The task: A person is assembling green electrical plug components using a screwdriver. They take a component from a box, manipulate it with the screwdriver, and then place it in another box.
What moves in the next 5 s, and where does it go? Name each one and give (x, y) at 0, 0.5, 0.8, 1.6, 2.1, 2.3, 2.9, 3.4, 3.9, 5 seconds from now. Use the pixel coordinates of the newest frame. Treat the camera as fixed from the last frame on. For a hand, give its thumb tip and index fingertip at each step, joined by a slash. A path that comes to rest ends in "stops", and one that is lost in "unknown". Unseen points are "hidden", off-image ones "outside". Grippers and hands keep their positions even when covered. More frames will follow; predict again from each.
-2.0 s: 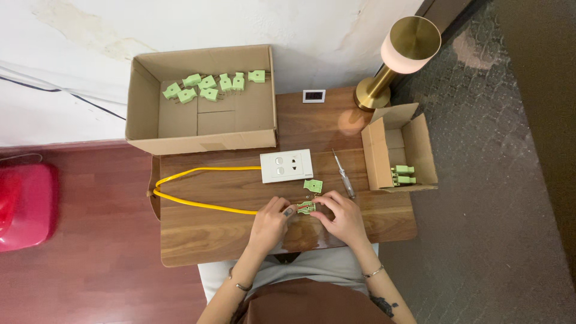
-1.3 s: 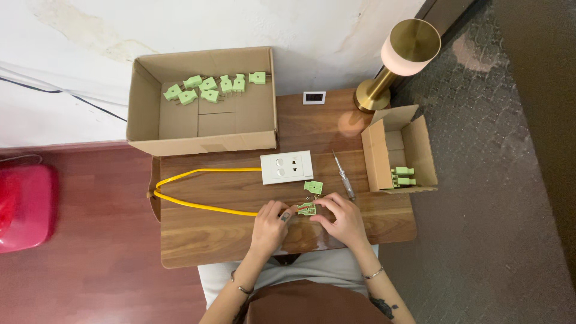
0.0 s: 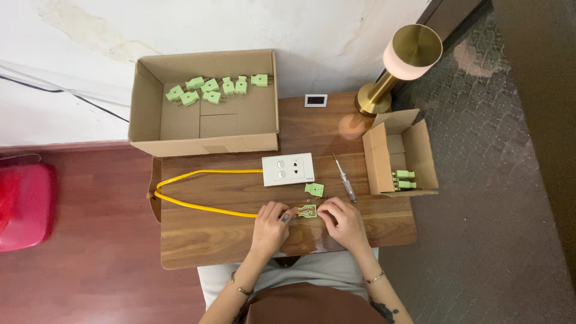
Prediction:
right hand: (318, 213)/(318, 212) (320, 213)/(320, 216) (321, 213)/(320, 218) (314, 215)/(315, 214) (326, 202)/(322, 200) (326, 201)/(324, 197) (321, 207)/(320, 208) (322, 209)/(317, 212) stops

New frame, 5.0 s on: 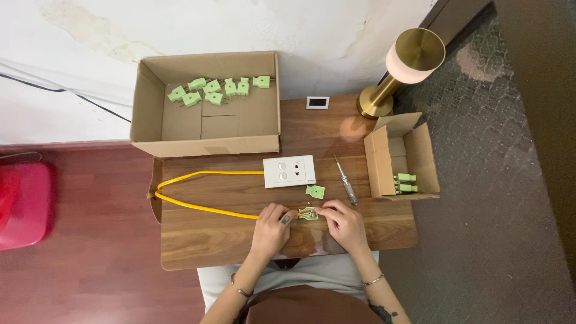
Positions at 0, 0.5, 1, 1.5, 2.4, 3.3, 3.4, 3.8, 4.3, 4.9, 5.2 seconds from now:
right hand: (325, 212)/(318, 215) (326, 212)/(319, 215) (326, 213)/(318, 215) (324, 212)/(318, 214) (324, 212)/(319, 215) (318, 214)/(316, 211) (317, 214)/(317, 211) (316, 215)/(315, 212) (317, 199)/(315, 190) (330, 197)/(326, 186) (329, 197)/(329, 188)

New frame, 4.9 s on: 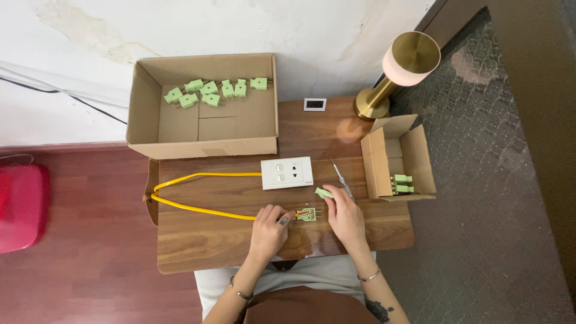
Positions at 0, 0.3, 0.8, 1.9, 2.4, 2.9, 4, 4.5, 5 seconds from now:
green plug cover: (324, 193) (323, 194) (323, 194) (306, 215) stops
left hand: (293, 215)/(292, 217) (293, 216)/(291, 217) (289, 215)/(292, 216) (289, 215)/(292, 215) (289, 215)/(293, 217) (293, 216)/(293, 216) (307, 223)/(301, 216) (304, 221)/(300, 220) (302, 222)/(300, 222)
right hand: (327, 199)/(324, 188) (326, 199)/(326, 190) (322, 202)/(326, 189) (309, 222)/(308, 208) (308, 222)/(307, 208) (307, 222)/(307, 210) (310, 222)/(310, 214) (311, 220)/(313, 219) (309, 219)/(310, 210)

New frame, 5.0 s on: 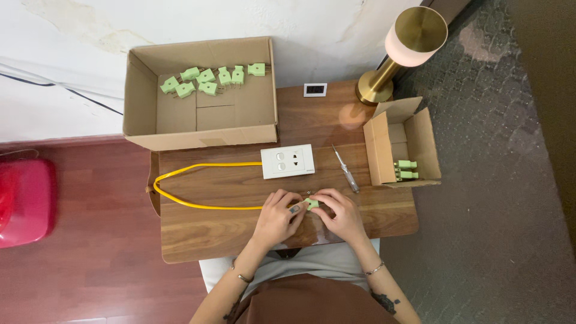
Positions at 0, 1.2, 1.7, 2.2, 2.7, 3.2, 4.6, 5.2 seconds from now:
left hand: (304, 211)/(301, 211) (297, 194)/(295, 193) (296, 193)/(294, 190) (306, 205)/(304, 203) (307, 207)/(306, 204) (307, 207)/(306, 204) (301, 210)/(306, 206) (304, 213)/(306, 211)

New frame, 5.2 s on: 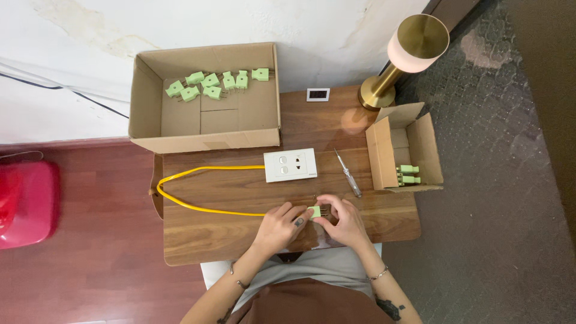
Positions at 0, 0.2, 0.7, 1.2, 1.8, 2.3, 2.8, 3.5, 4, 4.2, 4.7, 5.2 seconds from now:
green plug base: (314, 212) (315, 212) (306, 193) stops
green plug cover: (314, 212) (315, 211) (306, 192) stops
clear-handled screwdriver: (348, 175) (348, 175) (348, 175) (348, 175) (348, 175) (348, 175) (347, 173) (345, 192) (331, 212) stops
left hand: (307, 217)/(308, 215) (307, 218)/(309, 212) (302, 200)/(302, 193) (303, 201)/(303, 193) (305, 204)/(306, 196) (306, 204)/(307, 196) (305, 203)/(306, 195) (304, 201)/(305, 195) (304, 200)/(305, 197) stops
right hand: (314, 219)/(318, 199) (314, 216)/(319, 200) (320, 199)/(317, 196) (320, 197)/(317, 197) (310, 199)/(313, 200) (308, 197)/(315, 196) (348, 185)/(352, 174) (349, 203)/(352, 197) (341, 221)/(341, 216) (339, 220)/(339, 216) stops

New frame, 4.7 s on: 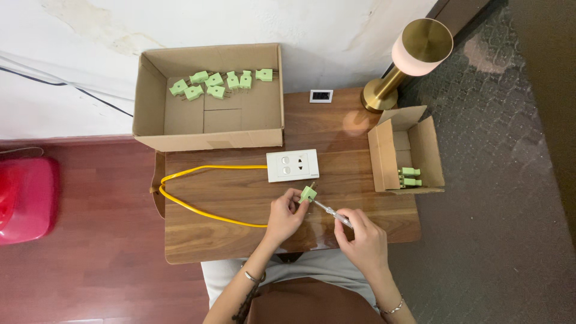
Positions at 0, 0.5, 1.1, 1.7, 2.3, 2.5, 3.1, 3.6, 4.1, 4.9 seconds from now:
right hand: (340, 220)/(339, 216) (336, 221)/(338, 217) (335, 215)/(343, 220) (338, 216)/(341, 208) (337, 219)/(337, 209) (336, 217)/(336, 208) (337, 217)/(340, 207) (335, 212)/(338, 209) (335, 216)/(337, 210) (330, 213)/(338, 216)

